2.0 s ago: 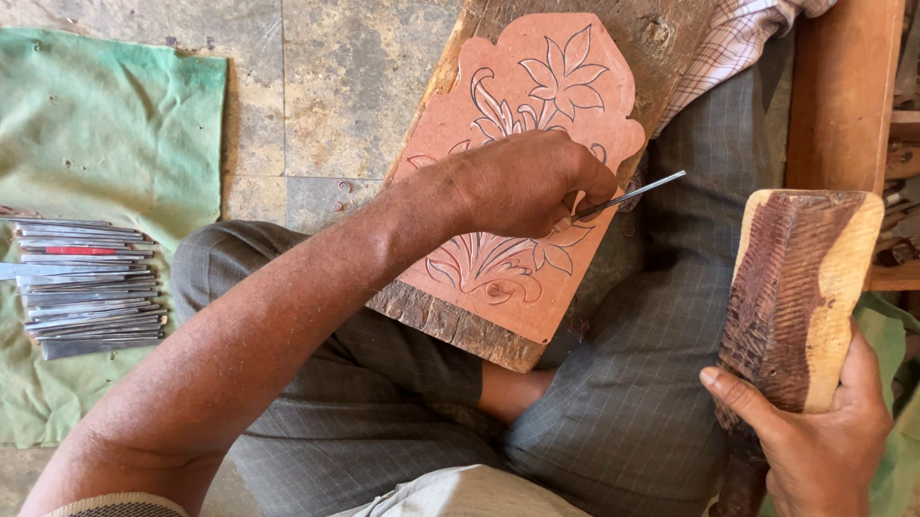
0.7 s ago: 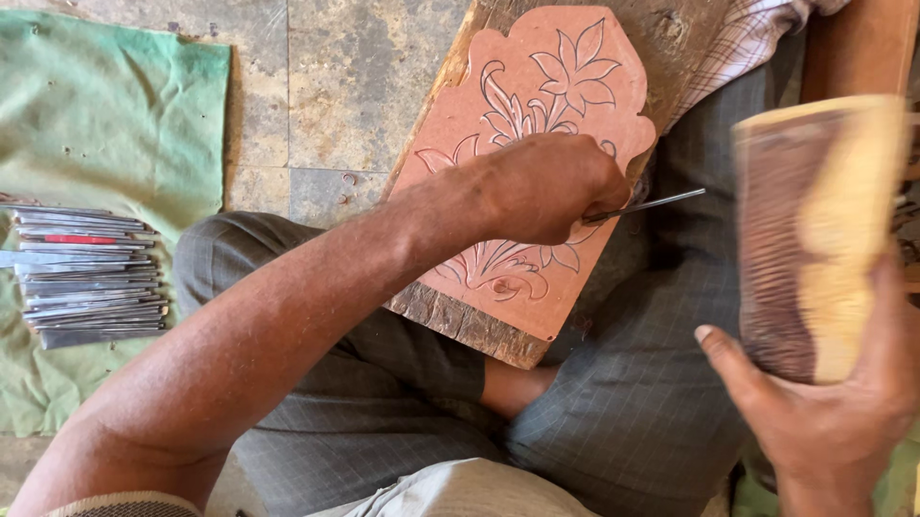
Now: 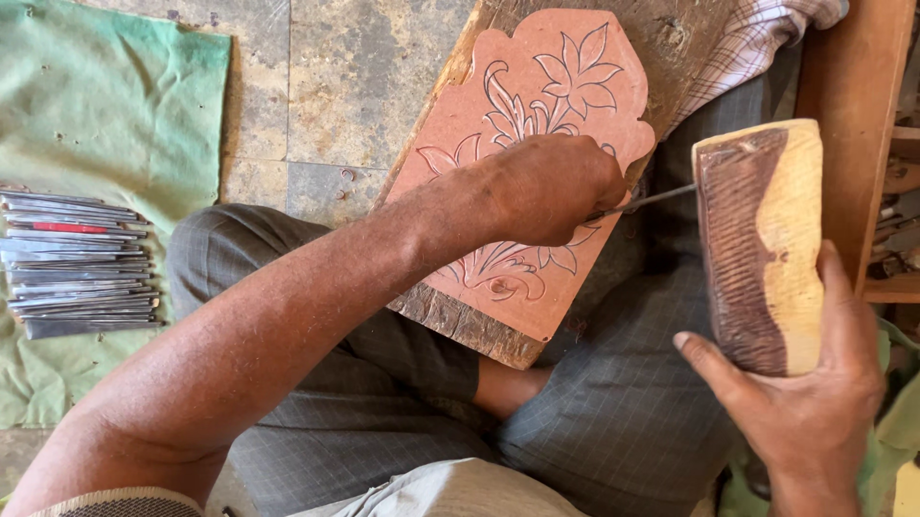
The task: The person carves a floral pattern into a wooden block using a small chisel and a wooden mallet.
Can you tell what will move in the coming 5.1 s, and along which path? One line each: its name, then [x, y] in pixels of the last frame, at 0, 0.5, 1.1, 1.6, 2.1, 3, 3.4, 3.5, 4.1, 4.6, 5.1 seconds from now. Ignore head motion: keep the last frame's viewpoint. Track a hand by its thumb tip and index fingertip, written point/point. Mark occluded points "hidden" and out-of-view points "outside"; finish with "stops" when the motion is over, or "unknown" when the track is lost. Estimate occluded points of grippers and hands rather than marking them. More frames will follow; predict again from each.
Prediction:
small metal chisel: [637, 203] [636, 199] [633, 199] [628, 199] [627, 197] [622, 195] [615, 192] [620, 192] [615, 190] [604, 182] [598, 184]
two-tone wooden mallet: [762, 258] [793, 250] [762, 251] [809, 236] [824, 228] [796, 225] [751, 223] [810, 213] [802, 207] [777, 191] [728, 203]
left hand: [565, 214]/[589, 212] [561, 210]/[579, 212] [557, 210]/[572, 214] [560, 212]/[572, 214] [559, 210]/[572, 211] [555, 211]/[571, 209] [550, 211]/[565, 206] [549, 213]/[564, 208] [546, 209]/[561, 206] [538, 211]/[555, 205] [536, 214]/[551, 210]
right hand: [694, 329]/[824, 248] [702, 328]/[832, 246] [702, 324]/[824, 248] [706, 317]/[826, 240] [698, 308]/[817, 226] [690, 310]/[808, 222] [695, 304]/[805, 219] [695, 295]/[798, 216] [687, 303]/[805, 201] [679, 283]/[797, 183] [681, 287]/[785, 186]

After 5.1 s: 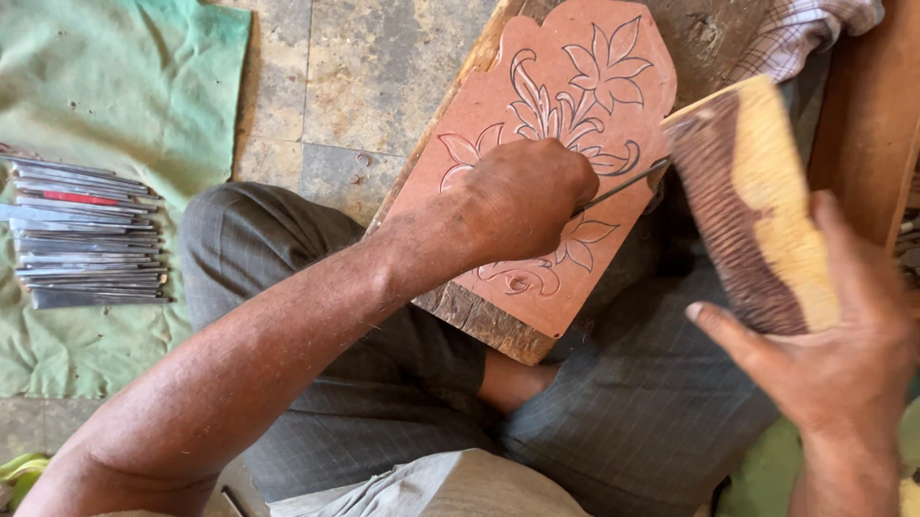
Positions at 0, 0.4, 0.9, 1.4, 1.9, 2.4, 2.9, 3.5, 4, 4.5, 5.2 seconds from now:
small metal chisel: [618, 190] [617, 189] [606, 189] [601, 190] [597, 192] [592, 190] [582, 187] [568, 183] [531, 235] [497, 303] [565, 352]
two-tone wooden mallet: [755, 218] [828, 198] [768, 205] [733, 213] [792, 198] [784, 186] [731, 197] [734, 173] [694, 202] [821, 353] [719, 430]
left hand: [551, 216]/[567, 212] [544, 221]/[560, 215] [538, 218]/[557, 211] [531, 221]/[547, 215] [530, 233]/[549, 216] [524, 233]/[542, 216] [520, 232]/[537, 215] [506, 225]/[527, 215] [484, 250]/[502, 251] [492, 344]/[488, 325] [526, 391]/[517, 369]
right hand: [698, 301]/[816, 205] [703, 291]/[814, 201] [700, 294]/[797, 210] [692, 298]/[802, 199] [691, 295]/[795, 199] [685, 285]/[784, 195] [678, 289]/[767, 185] [660, 281]/[746, 157] [660, 295]/[752, 176] [764, 406]/[806, 351] [684, 428]/[715, 418]

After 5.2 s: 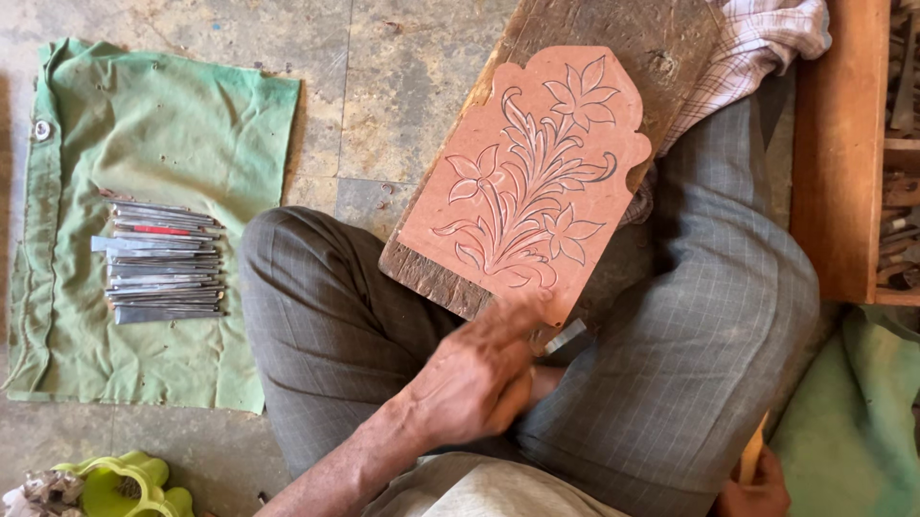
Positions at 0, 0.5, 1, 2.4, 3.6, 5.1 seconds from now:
small metal chisel: [561, 339] [417, 258] [410, 246] [591, 348] [674, 378] [692, 246]
two-tone wooden mallet: [752, 449] hidden hidden hidden [824, 465] [839, 412]
pink floral carved block: [529, 184] [527, 183] [534, 188] [568, 197] stops
weathered wooden work bench: [555, 151] [549, 153] [555, 152] [575, 172] [571, 179] [571, 179]
left hand: [527, 375]/[519, 358] [420, 292]/[412, 290] [410, 278]/[404, 275] [569, 379]/[554, 365] [641, 398]/[641, 375] [630, 246]/[647, 252]
right hand: [714, 449]/[746, 437] [773, 356]/[816, 331] [571, 191]/[638, 175] [727, 440]/[770, 421] [808, 496]/[800, 457] [843, 444]/[796, 396]

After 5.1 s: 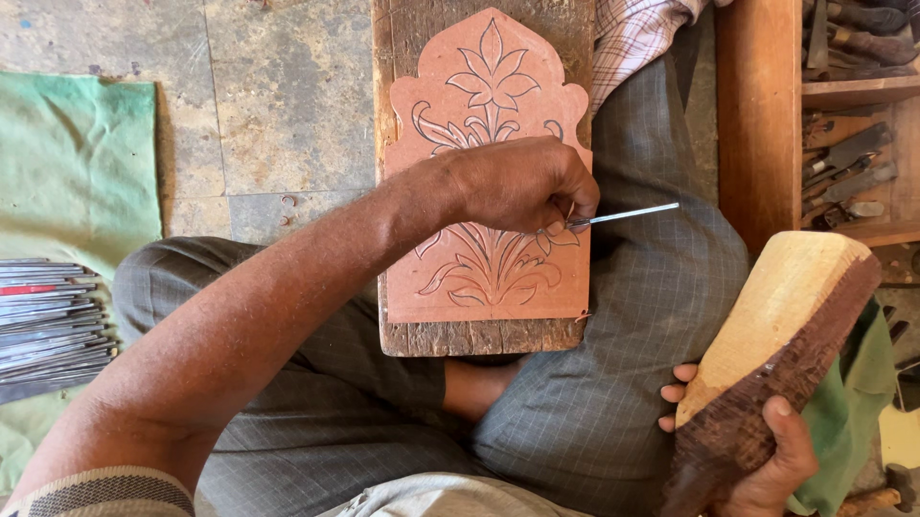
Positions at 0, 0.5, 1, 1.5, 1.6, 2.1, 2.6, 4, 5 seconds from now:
small metal chisel: [618, 215] [618, 227] [618, 215] [617, 200] [614, 199] [608, 186] [594, 175] [574, 163] [550, 160]
two-tone wooden mallet: [769, 359] [796, 282] [782, 265] [767, 252] [764, 248] [788, 207] [760, 174] [749, 133] [674, 134]
left hand: [558, 222]/[574, 226] [558, 224]/[576, 231] [557, 218]/[574, 223] [547, 214]/[565, 218] [544, 211]/[563, 218] [542, 210]/[558, 209] [530, 205]/[548, 206] [527, 206]/[533, 207] [507, 206]/[524, 198]
right hand: [774, 393]/[731, 345] [680, 359]/[804, 309] [672, 339]/[816, 268] [673, 326]/[796, 246] [670, 322]/[789, 239] [688, 299]/[783, 217] [693, 270]/[776, 183] [680, 234]/[752, 133] [668, 223]/[736, 98]

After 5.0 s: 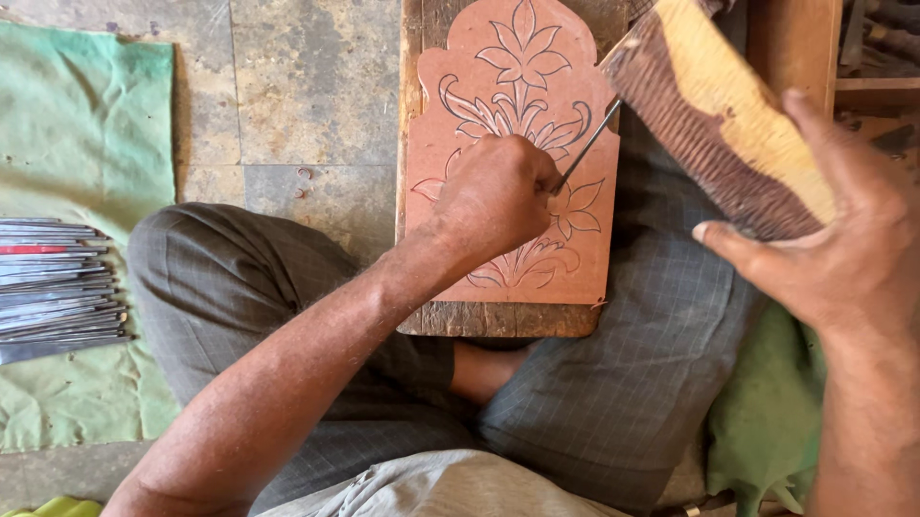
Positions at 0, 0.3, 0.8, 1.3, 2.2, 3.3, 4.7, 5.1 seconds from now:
small metal chisel: [585, 148] [581, 148] [576, 146] [571, 147] [560, 151] [551, 151] [381, 208] [489, 227]
two-tone wooden mallet: [726, 129] [722, 125] [740, 98] [780, 91] [759, 83] [690, 86] [814, 254] [822, 314]
left hand: [535, 194]/[554, 187] [535, 201]/[545, 195] [531, 201]/[547, 193] [531, 198]/[548, 187] [525, 201]/[537, 194] [520, 206]/[531, 196] [418, 252]/[414, 250] [491, 231]/[491, 239]
right hand: [707, 222]/[801, 96] [701, 217]/[795, 86] [697, 205]/[771, 79] [695, 189]/[784, 51] [683, 185]/[761, 39] [670, 187]/[730, 36] [764, 329]/[803, 262] [818, 371]/[784, 303]

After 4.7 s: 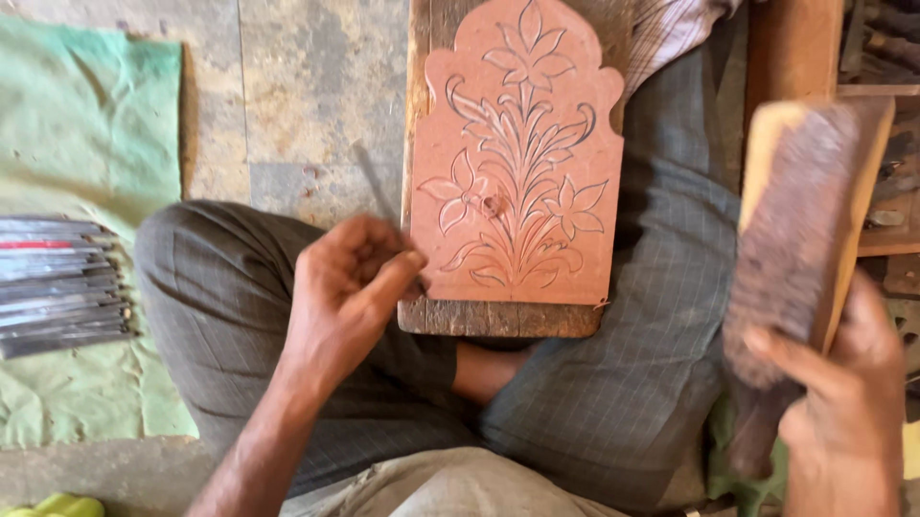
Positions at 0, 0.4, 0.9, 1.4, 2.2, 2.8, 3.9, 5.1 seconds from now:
small metal chisel: [385, 208] [489, 229] [433, 244] [482, 247] [487, 249] hidden hidden [494, 174]
two-tone wooden mallet: [802, 258] [811, 317] [812, 315] [809, 318] [755, 265] [526, 249] [490, 162] [529, 55]
left hand: [420, 252]/[416, 250] [491, 232]/[491, 240] [453, 233]/[439, 234] [512, 229]/[501, 234] [516, 228]/[509, 234] [517, 252]/[516, 244] [504, 214]/[502, 200] [516, 186]/[506, 188]
right hand: [755, 330]/[792, 266] [807, 372]/[774, 307] [827, 373]/[781, 301] [823, 370]/[777, 301] [713, 350]/[772, 259] [590, 238]/[499, 221] [551, 147]/[483, 123] [627, 119]/outside

